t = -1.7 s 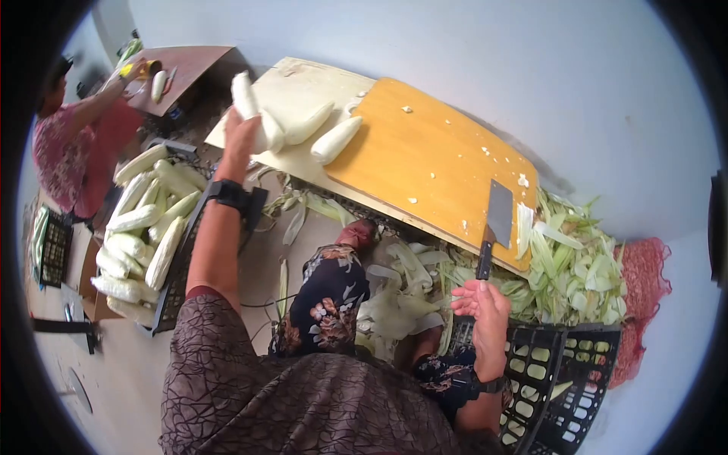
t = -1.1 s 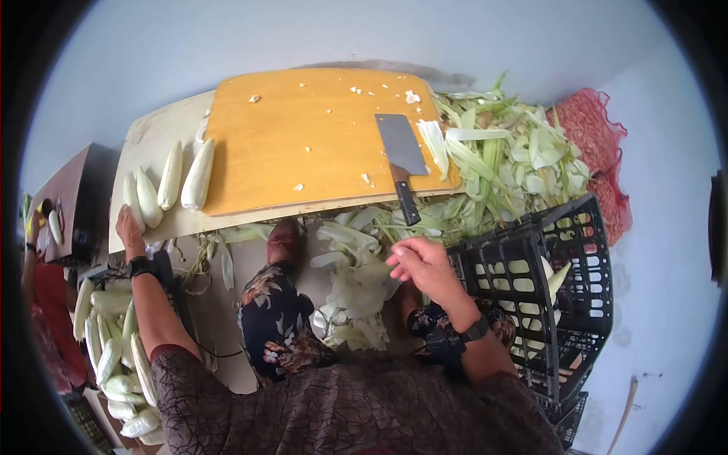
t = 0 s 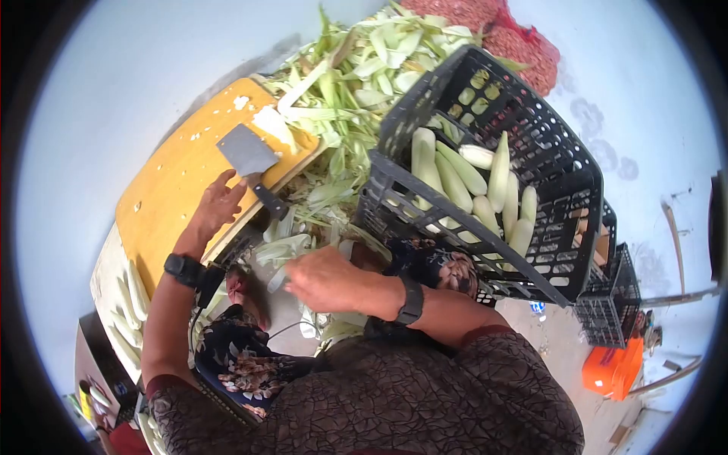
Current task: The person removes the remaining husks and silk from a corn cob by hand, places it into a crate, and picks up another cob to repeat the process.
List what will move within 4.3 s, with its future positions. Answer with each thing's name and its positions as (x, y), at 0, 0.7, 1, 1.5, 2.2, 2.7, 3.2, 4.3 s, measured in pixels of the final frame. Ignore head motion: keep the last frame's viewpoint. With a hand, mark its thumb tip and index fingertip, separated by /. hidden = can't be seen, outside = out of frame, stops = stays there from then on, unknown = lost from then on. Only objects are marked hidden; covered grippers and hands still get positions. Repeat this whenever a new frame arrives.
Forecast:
cleaver with black handle: (251, 162) (262, 131) (327, 113) stops
slim pale green corn cob: (429, 177) (429, 177) (429, 177) (429, 177) (429, 177) (459, 195) (445, 48) (282, 148)
left hand: (245, 181)/(235, 174) (250, 171)/(251, 147) (326, 57)/(326, 47) (517, 157)/(515, 150) (435, 187)/(439, 195) (443, 176)/(453, 172) (440, 58)/(424, 42) (218, 164)/(206, 145)
right hand: (291, 288)/(301, 279) (309, 288)/(311, 281) (308, 298)/(306, 292) (327, 299)/(323, 294) (336, 305)/(326, 299) (335, 298)/(329, 289) (333, 285)/(331, 279) (332, 287)/(330, 285)

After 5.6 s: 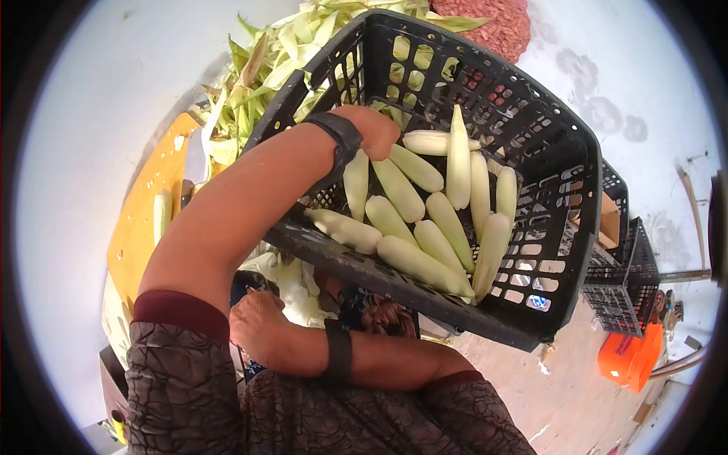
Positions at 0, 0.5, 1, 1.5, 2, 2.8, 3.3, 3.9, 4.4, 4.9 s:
large pale corn cob in husk: (356, 182) (356, 182) (351, 184) (352, 180) (62, 198) (86, 305) (101, 315) (94, 323) (94, 320) (97, 314)
left hand: (371, 150)/(375, 148) (356, 151)/(361, 152) (357, 147)/(370, 145) (362, 143)/(374, 143) (226, 99)/(212, 62) (134, 273)/(148, 246) (151, 298)/(155, 268) (141, 295)/(154, 266) stops
right hand: (261, 342)/(255, 329) (268, 348)/(252, 328) (248, 334)/(241, 320) (258, 338)/(257, 329) (250, 321)/(249, 318) (160, 268)/(164, 259) (169, 284)/(173, 284) (156, 284)/(164, 283) stops

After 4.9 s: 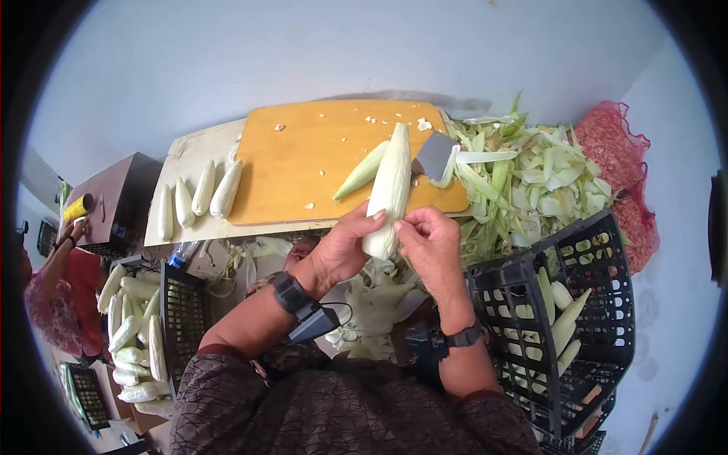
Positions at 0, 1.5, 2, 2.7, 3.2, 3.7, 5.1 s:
large pale corn cob in husk: (389, 191) (402, 215) (403, 218) (399, 220) (389, 231) (386, 232) (388, 237)
left hand: (382, 213)/(397, 201) (407, 243)/(411, 218) (405, 244)/(411, 222) (401, 241)/(412, 225) (391, 251)/(402, 229) (389, 237)/(398, 221) (395, 238)/(402, 227)
right hand: (397, 222)/(403, 225) (421, 231)/(425, 235) (422, 235)/(426, 237) (414, 235)/(421, 240) (402, 243)/(408, 247) (402, 235)/(410, 241) (414, 230)/(413, 228)

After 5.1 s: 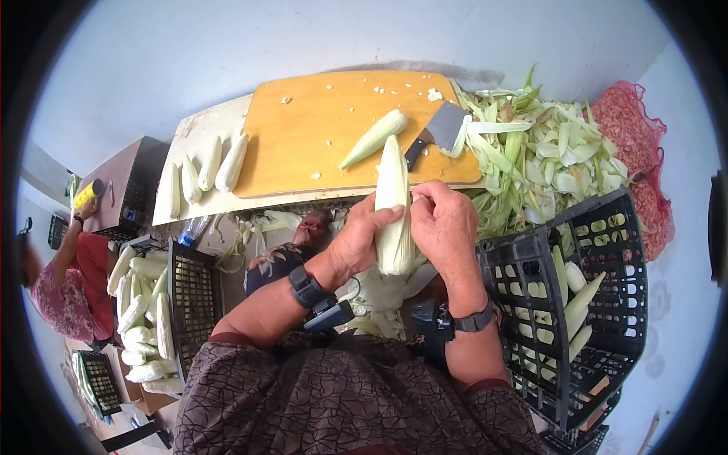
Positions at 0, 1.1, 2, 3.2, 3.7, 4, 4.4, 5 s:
large pale corn cob in husk: (394, 205) (367, 188) (370, 189) (406, 201) (404, 199) (385, 199) (355, 184) (331, 167)
left hand: (400, 206)/(409, 195) (343, 160)/(380, 170) (348, 164)/(386, 173) (414, 241)/(412, 197) (412, 239)/(410, 197) (400, 212)/(401, 191) (354, 168)/(362, 164) (334, 155)/(331, 148)
right hand: (421, 197)/(419, 195) (382, 216)/(392, 217) (408, 222)/(400, 203) (435, 187)/(435, 183) (445, 189)/(444, 186) (461, 180)/(455, 180) (506, 176)/(499, 173) (486, 171)/(502, 157)

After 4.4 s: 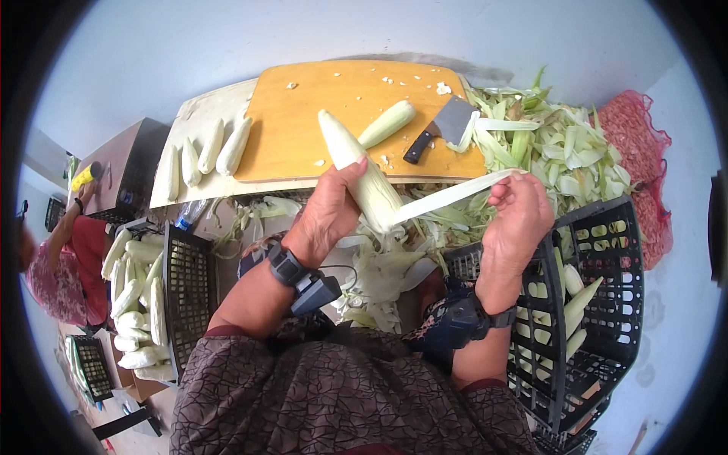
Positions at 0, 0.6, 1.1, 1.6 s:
large pale corn cob in husk: (362, 173) (338, 154) (356, 158) (346, 155)
long strip of corn husk: (452, 195) (430, 189) (413, 198) (399, 206)
left hand: (362, 156)/(370, 153) (342, 142)/(338, 135) (364, 153)/(361, 140) (333, 141)/(350, 128)
right hand: (517, 174)/(510, 171) (497, 168)/(513, 155) (383, 213)/(405, 210) (388, 209)/(393, 218)

